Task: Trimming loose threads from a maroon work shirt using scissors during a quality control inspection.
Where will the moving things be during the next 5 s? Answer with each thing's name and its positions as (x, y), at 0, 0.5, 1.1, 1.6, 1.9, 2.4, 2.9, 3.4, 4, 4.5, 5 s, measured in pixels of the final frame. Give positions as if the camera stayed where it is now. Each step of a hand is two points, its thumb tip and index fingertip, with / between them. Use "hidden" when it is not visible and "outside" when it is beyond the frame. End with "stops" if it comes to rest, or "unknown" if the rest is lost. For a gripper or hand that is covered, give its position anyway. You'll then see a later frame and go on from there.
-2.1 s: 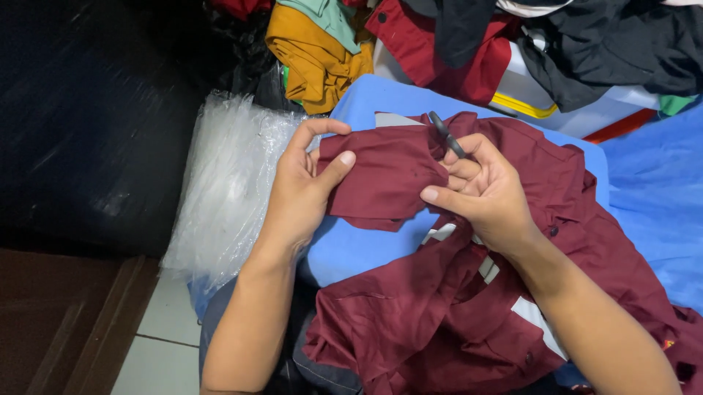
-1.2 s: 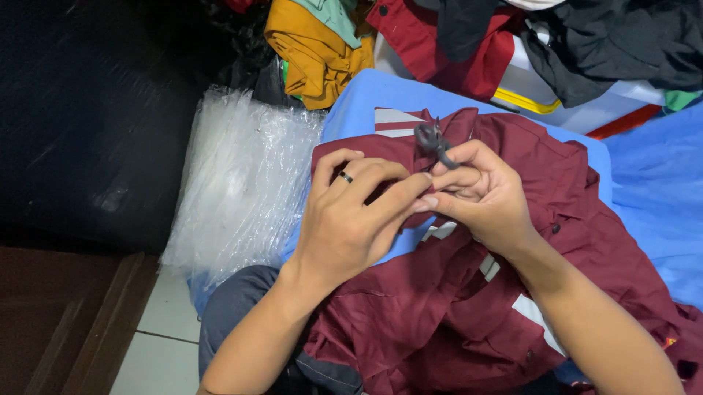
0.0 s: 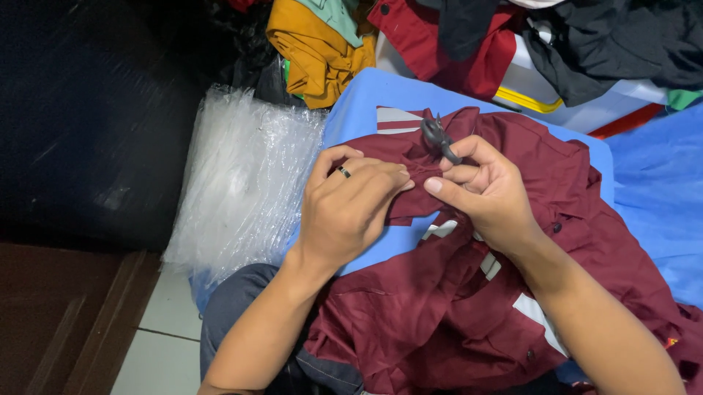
small black-handled scissors: (438, 137) (437, 135) (462, 148) (487, 193) (455, 214) (449, 213) (445, 215) (523, 129) (454, 130) (481, 158) (464, 140)
left hand: (403, 175)/(402, 185) (377, 158)/(375, 166) (384, 167)/(385, 175) (385, 172)/(385, 180) (390, 174)/(390, 183) (392, 178)/(389, 185) (391, 177)/(386, 185) (342, 142)/(342, 144) (327, 164)/(313, 193) (355, 158)/(347, 177) (379, 174)/(367, 153)
right hand: (431, 183)/(448, 168) (432, 186)/(450, 168) (445, 159)/(464, 182) (496, 216)/(516, 213) (470, 235)/(506, 218) (464, 236)/(501, 223) (463, 236)/(497, 226) (527, 134)/(485, 170) (476, 153)/(458, 152) (470, 156)/(454, 176) (432, 181)/(463, 146)

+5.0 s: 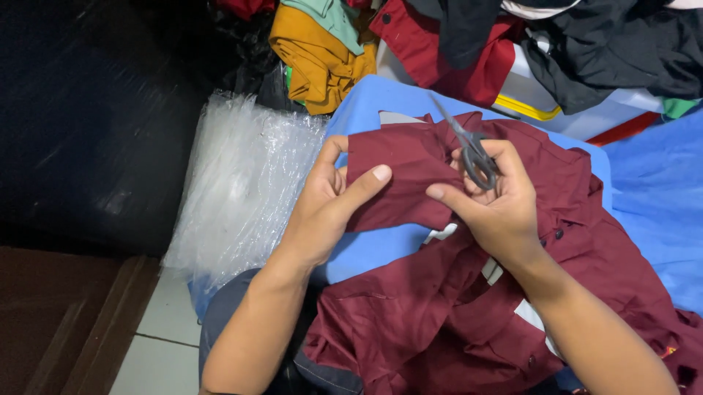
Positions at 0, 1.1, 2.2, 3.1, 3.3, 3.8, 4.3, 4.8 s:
small black-handled scissors: (468, 145) (477, 156) (519, 170) (507, 141) (511, 141) (501, 117) (498, 123) (455, 176)
left hand: (385, 177)/(373, 156) (338, 139)/(347, 177) (417, 188)/(357, 167) (364, 157)/(383, 169) (384, 183)/(382, 170) (393, 170)/(371, 135) (305, 208)/(313, 134) (417, 200)/(416, 199)
right hand: (436, 185)/(467, 151) (456, 167)/(476, 163) (477, 190)/(497, 188) (466, 155)/(500, 176) (472, 152)/(504, 174) (456, 159)/(492, 147) (459, 164)/(493, 157) (433, 189)/(471, 196)

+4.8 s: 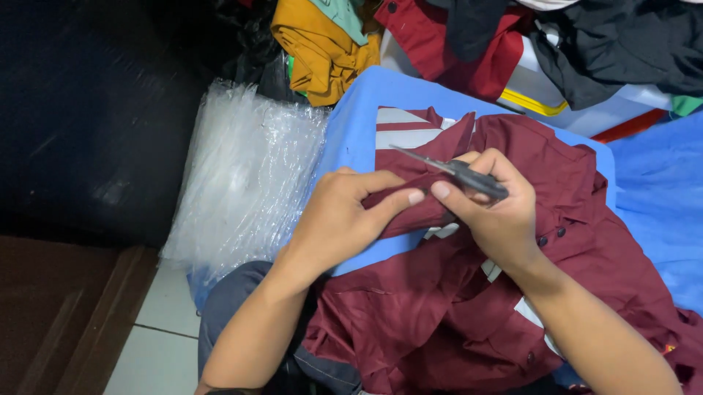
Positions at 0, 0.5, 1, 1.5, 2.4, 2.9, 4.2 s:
small black-handled scissors: (457, 171) (470, 172) (452, 177) (463, 174) (455, 177) (449, 178) (441, 192)
left hand: (419, 195)/(417, 195) (396, 166)/(380, 182) (407, 178)/(390, 151) (393, 165)/(414, 161) (397, 167)/(407, 155) (394, 164)/(403, 151) (420, 203)/(423, 191)
right hand: (435, 185)/(473, 192) (447, 170)/(479, 218) (425, 188)/(465, 216) (438, 180)/(483, 211) (432, 188)/(469, 210) (419, 190)/(460, 214) (422, 195)/(470, 224)

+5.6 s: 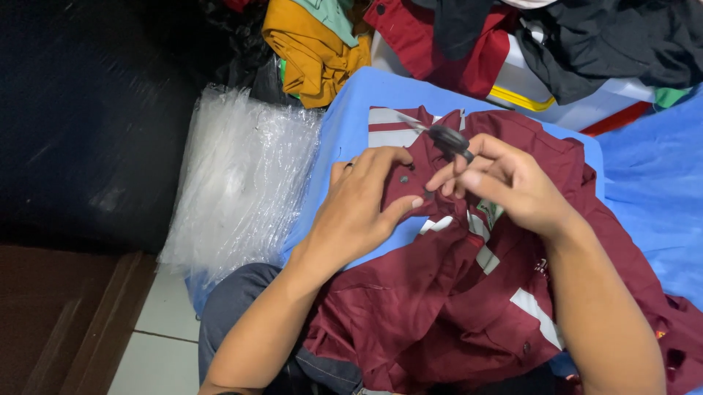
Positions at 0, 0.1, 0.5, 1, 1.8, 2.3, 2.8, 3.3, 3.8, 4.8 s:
small black-handled scissors: (439, 135) (441, 137) (432, 149) (429, 148) (428, 153) (432, 159) (440, 165) (475, 203) (474, 206) (468, 208)
left hand: (418, 202)/(412, 160) (407, 193)/(388, 147) (407, 177)/(402, 179) (404, 176)/(399, 176) (422, 193)/(412, 187) (415, 189)/(411, 191) (407, 184)/(405, 193) (407, 184)/(406, 191) (404, 183)/(395, 175) (403, 184)/(381, 183)
right hand: (464, 181)/(455, 173) (455, 178)/(458, 171) (441, 182)/(452, 169) (433, 183)/(449, 164) (425, 184)/(452, 167) (462, 150)/(447, 170) (453, 186)/(455, 173) (490, 225)/(514, 214) (489, 229)/(518, 218) (481, 230)/(517, 222)

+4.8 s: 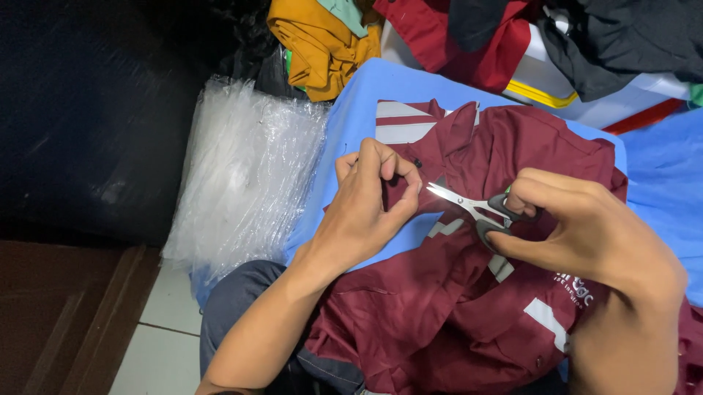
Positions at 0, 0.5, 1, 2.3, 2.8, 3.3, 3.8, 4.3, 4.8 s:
small black-handled scissors: (481, 212) (477, 213) (480, 187) (489, 192) (472, 178) (451, 185) stops
left hand: (412, 186)/(388, 185) (412, 186)/(388, 186) (410, 184)/(382, 185) (398, 206)/(414, 192) (401, 185)/(406, 158) (385, 177)/(389, 165) (386, 174)/(390, 167) (386, 176)/(388, 171) (382, 175)/(384, 170)
right hand: (494, 236)/(534, 228) (492, 237)/(529, 236) (506, 212)/(535, 198) (513, 213)/(538, 196) (481, 201)/(510, 190) (454, 203)/(492, 191) stops

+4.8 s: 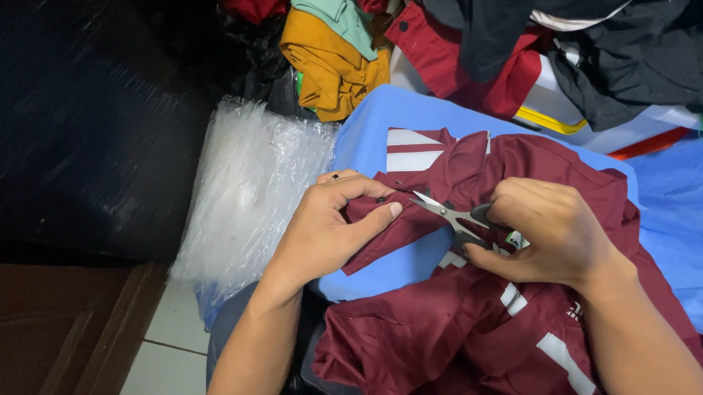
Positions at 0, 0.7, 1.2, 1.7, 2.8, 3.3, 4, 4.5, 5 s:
left hand: (396, 208)/(397, 203) (395, 210)/(392, 212) (394, 215)/(393, 213) (395, 213)/(395, 211) (386, 200)/(400, 192) (388, 201)/(403, 195) stops
right hand: (467, 235)/(508, 231) (462, 238)/(502, 234) (465, 241)/(505, 239) (473, 228)/(502, 226) (461, 241)/(504, 240) (470, 224)/(492, 223) (468, 221)/(496, 227) (466, 229)/(498, 232) (468, 232)/(493, 227)

